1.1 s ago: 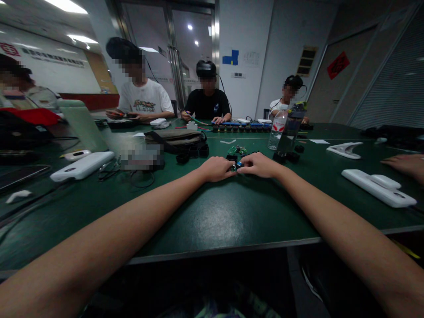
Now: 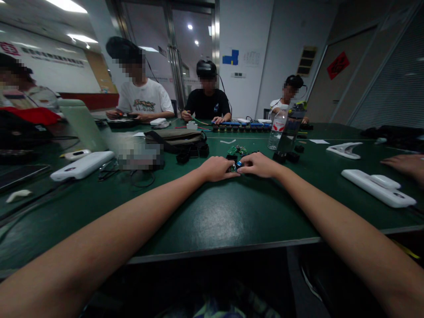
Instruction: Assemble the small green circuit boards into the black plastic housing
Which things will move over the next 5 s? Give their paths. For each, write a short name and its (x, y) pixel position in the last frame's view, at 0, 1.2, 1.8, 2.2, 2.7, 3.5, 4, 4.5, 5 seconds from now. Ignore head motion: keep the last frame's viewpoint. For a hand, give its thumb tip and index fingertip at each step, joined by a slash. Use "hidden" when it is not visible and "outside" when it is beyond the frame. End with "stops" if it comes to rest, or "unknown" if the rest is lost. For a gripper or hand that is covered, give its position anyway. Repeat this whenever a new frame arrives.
left hand: (237, 176)/(230, 170) (237, 174)/(232, 167) (230, 168)/(232, 156) (231, 167)/(228, 157) stops
right hand: (237, 172)/(242, 172) (237, 171)/(245, 171) (238, 169)/(245, 169) (239, 170)/(244, 170) (239, 170)/(244, 170) (240, 171)/(240, 170) (240, 172)/(241, 170) (240, 172)/(241, 170) (244, 166)/(243, 162)

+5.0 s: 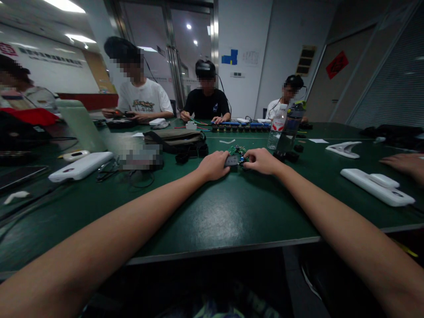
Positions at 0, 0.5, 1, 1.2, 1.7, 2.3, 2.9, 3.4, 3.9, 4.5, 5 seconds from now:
small green circuit board with blue component: (240, 162) (240, 159) (242, 153) (241, 153) (241, 153) (241, 155) stops
right hand: (244, 166)/(243, 162) (243, 162)/(243, 160) (244, 156)/(242, 155) (244, 156)/(241, 155) (244, 156)/(242, 156) (243, 160)/(244, 158) (244, 160)/(246, 161) (244, 159)/(253, 162) (244, 158)/(251, 162) (244, 162)/(246, 160) (244, 163)/(246, 162)

